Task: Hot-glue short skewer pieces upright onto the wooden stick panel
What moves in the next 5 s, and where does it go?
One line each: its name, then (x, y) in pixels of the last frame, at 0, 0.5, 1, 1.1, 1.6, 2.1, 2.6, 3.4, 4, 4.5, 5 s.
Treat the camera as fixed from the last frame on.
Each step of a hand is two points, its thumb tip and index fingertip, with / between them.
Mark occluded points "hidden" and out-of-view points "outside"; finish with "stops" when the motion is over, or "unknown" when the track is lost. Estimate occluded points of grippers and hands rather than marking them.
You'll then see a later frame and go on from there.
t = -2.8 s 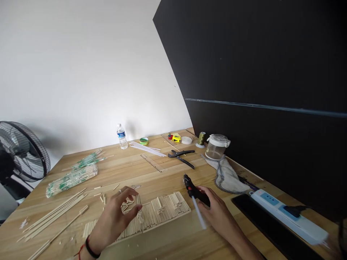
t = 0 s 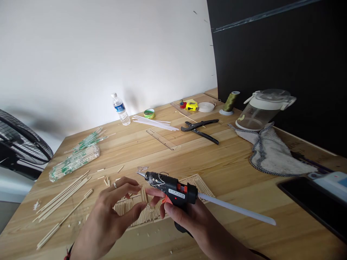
black hot glue gun: (175, 190) (180, 182) (183, 190) (184, 192) (183, 195) (182, 194) (182, 194) (179, 190) (182, 191) (184, 195) (180, 193)
right hand: (165, 200)/(149, 190) (168, 186)/(170, 197) (175, 189)/(183, 206) (176, 192)/(184, 206) (173, 199)/(183, 211) (171, 197)/(186, 209) (170, 195)/(185, 207) (169, 189)/(180, 203) (171, 191)/(182, 205) (173, 198)/(186, 210) (169, 195)/(178, 208)

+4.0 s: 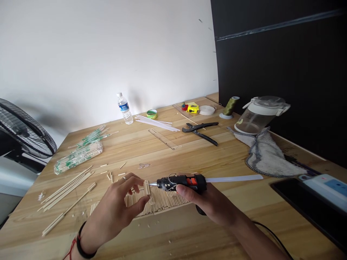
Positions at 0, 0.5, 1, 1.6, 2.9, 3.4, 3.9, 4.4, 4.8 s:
black hot glue gun: (183, 184) (185, 188) (182, 186) (183, 190) (183, 174) (185, 171) stops
short wooden skewer piece: hidden hidden hidden hidden (111, 169) (143, 185) (146, 187) stops
left hand: (147, 194)/(145, 189) (146, 194)/(146, 189) (147, 194)/(146, 189) (139, 200)/(146, 187) (113, 172)/(111, 170) (141, 192)/(141, 183) (144, 192)/(144, 185) (144, 191)/(145, 184) (143, 196)/(144, 182)
right hand: (174, 184)/(182, 197) (176, 189)/(186, 202) (171, 187)/(179, 199) (174, 193)/(187, 205) (176, 172)/(178, 188) (178, 167)/(179, 183) stops

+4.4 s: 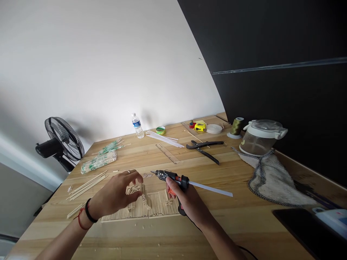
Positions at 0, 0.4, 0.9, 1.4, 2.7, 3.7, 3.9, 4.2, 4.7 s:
left hand: (140, 191)/(142, 185) (139, 194)/(142, 184) (139, 193)/(142, 184) (138, 190)/(139, 185) (140, 193)/(147, 190) (142, 191)/(143, 185) (142, 191)/(142, 186) (141, 191)/(143, 185) (141, 190)/(146, 179)
right hand: (167, 177)/(170, 193) (167, 176)/(169, 192) (167, 176)/(170, 193) (167, 177)/(170, 193) (170, 172)/(173, 186) stops

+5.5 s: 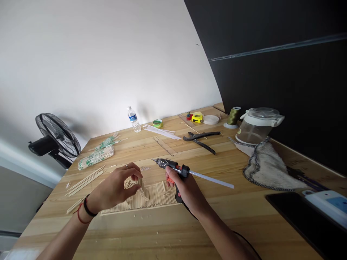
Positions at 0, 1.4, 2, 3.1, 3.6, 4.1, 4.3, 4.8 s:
black hot glue gun: (174, 168) (169, 175) (167, 181) (157, 182) (159, 182) (159, 181) (158, 181) (153, 175)
left hand: (139, 183)/(143, 182) (102, 167)/(101, 176) (112, 174)/(113, 186) stops
right hand: (166, 166)/(168, 180) (159, 177)/(165, 184) (157, 183)/(162, 187) (146, 186)/(151, 176) (146, 189)/(151, 180) (146, 188)/(150, 180) (142, 187)/(149, 180) (144, 180)/(145, 177)

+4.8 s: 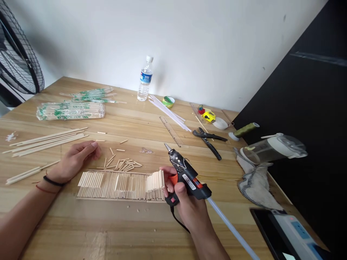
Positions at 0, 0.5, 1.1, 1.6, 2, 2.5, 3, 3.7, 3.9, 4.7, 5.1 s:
black hot glue gun: (187, 176) (197, 163) (204, 155) stops

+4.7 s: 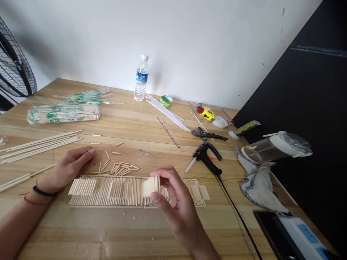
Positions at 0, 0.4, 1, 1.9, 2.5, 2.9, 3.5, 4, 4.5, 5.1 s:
left hand: (96, 151)/(92, 166) (96, 151)/(92, 166) (96, 151)/(92, 166) (98, 151)/(92, 166) (98, 152)/(91, 167) (99, 153)/(91, 167) (101, 153)/(92, 168) stops

